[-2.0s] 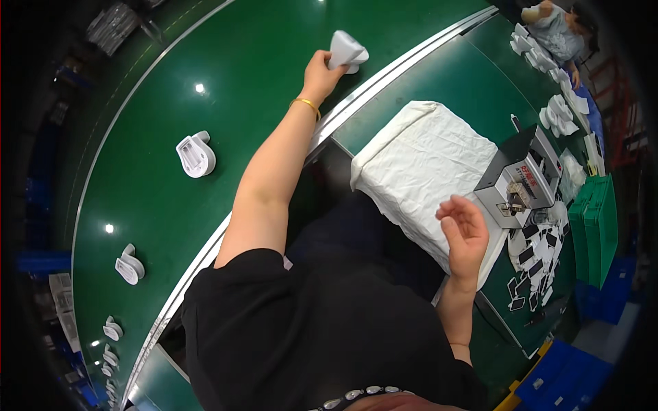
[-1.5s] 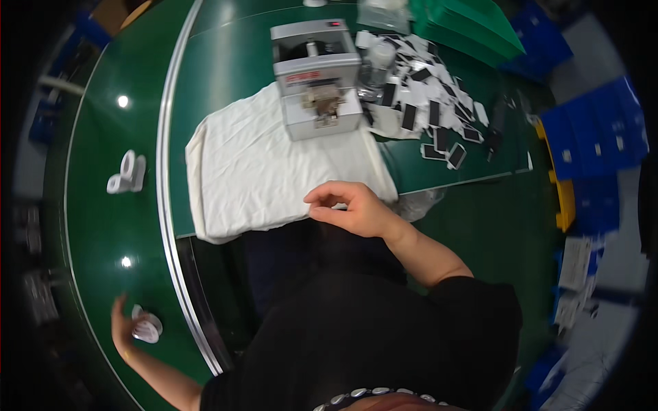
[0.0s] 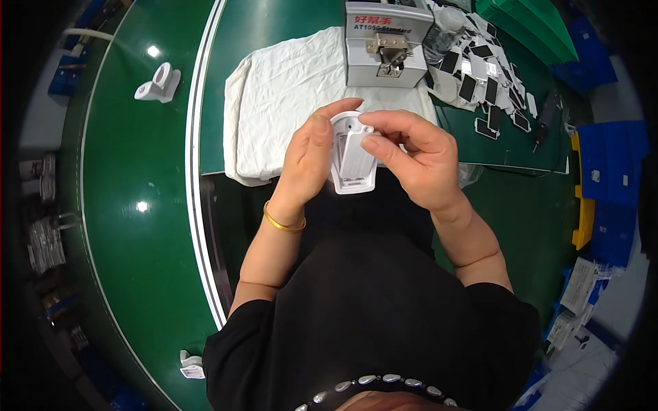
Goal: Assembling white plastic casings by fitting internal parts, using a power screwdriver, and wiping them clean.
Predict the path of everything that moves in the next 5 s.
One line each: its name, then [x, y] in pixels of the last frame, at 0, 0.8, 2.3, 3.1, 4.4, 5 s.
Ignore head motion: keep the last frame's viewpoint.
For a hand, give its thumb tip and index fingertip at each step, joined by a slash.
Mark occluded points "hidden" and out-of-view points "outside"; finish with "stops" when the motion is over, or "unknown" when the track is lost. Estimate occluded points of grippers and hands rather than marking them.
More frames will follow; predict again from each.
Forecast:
white plastic casing: [351, 152] [359, 144] [387, 105] [382, 95] [410, 138] [429, 180]
white battery cover: [357, 154] [363, 165] hidden [390, 118] [464, 145] [447, 150]
left hand: [320, 114]/[354, 105] [362, 145]/[350, 101] [395, 119]/[376, 82] [390, 127]/[373, 83] [382, 136]/[377, 105] [435, 149]/[441, 153]
right hand: [369, 145]/[364, 117] [367, 143]/[368, 97] [398, 112]/[399, 103] [402, 123]/[395, 107] [473, 168]/[477, 144] [459, 168]/[465, 149]

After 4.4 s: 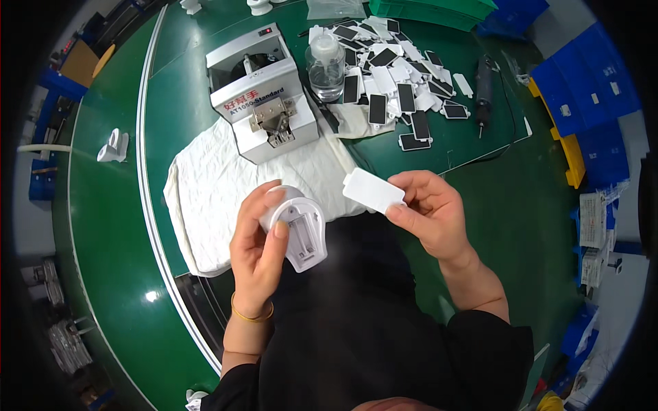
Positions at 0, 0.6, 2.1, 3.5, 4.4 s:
white plastic casing: [298, 228] [345, 243] [317, 245] [327, 235] [326, 243]
white battery cover: [374, 191] [357, 204] [320, 251] [334, 247] [328, 245]
left hand: [283, 223]/[272, 189] [343, 209]/[355, 205] [262, 193]/[327, 210] [351, 272]/[287, 183] [338, 277]/[304, 184]
right hand: [391, 212]/[390, 183] [376, 217]/[373, 199] [327, 236]/[316, 194] [338, 235]/[324, 206] [483, 157]/[461, 169]

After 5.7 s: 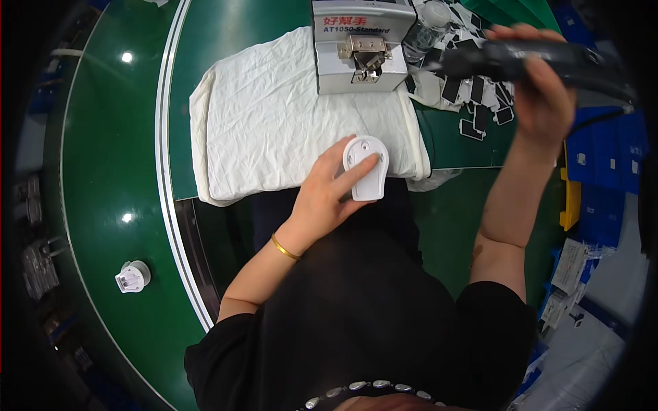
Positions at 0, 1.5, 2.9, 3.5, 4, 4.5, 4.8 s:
white plastic casing: [365, 167] [358, 160] [372, 142] [375, 183] [150, 142] [128, 137] [128, 137]
white battery cover: [367, 177] [374, 176] [353, 154] hidden hidden hidden hidden
black power screwdriver: [535, 64] [422, 85] [496, 106] [539, 125] [524, 128] [506, 117] [510, 123]
left hand: [364, 199]/[379, 158] [365, 200]/[382, 160] [344, 185]/[367, 174] [323, 181]/[336, 174] [188, 123]/[172, 125] [147, 169]/[127, 158] [132, 218]/[117, 189]
right hand: [541, 69]/[535, 29] [425, 112]/[446, 46] [475, 97]/[475, 94] [524, 94]/[521, 98] [532, 100]/[531, 101] [514, 89]/[522, 92] [503, 88]/[514, 86]

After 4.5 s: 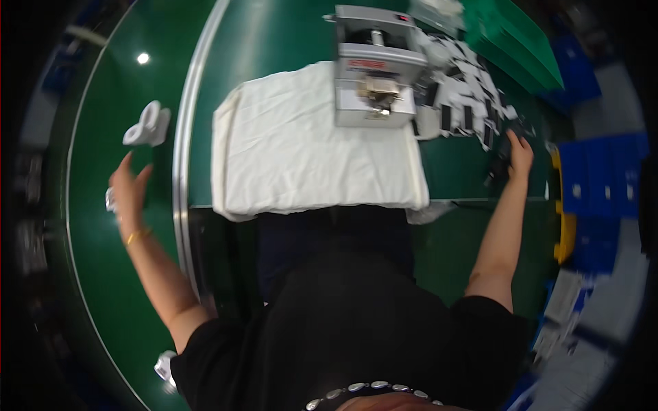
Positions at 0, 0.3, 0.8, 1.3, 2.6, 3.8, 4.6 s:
white plastic casing: [111, 200] [111, 200] [175, 187] [340, 184] [332, 198] [350, 228] [354, 221]
white battery cover: hidden hidden hidden [352, 192] [344, 206] [357, 220] [361, 218]
small white wiping cloth: [427, 121] [427, 121] [427, 121] [427, 121] [427, 121] [441, 176] [377, 248]
left hand: [150, 170]/[132, 153] [124, 217]/[115, 183] [166, 193]/[150, 162] [322, 159]/[334, 144] [336, 190]/[321, 147] [370, 247]/[334, 170] [372, 238]/[341, 175]
right hand: [509, 132]/[516, 135] [500, 131]/[510, 129] [469, 114]/[478, 95] [357, 190]/[358, 162] [351, 191]/[352, 144] [448, 169]/[452, 160] [378, 246]/[378, 242]

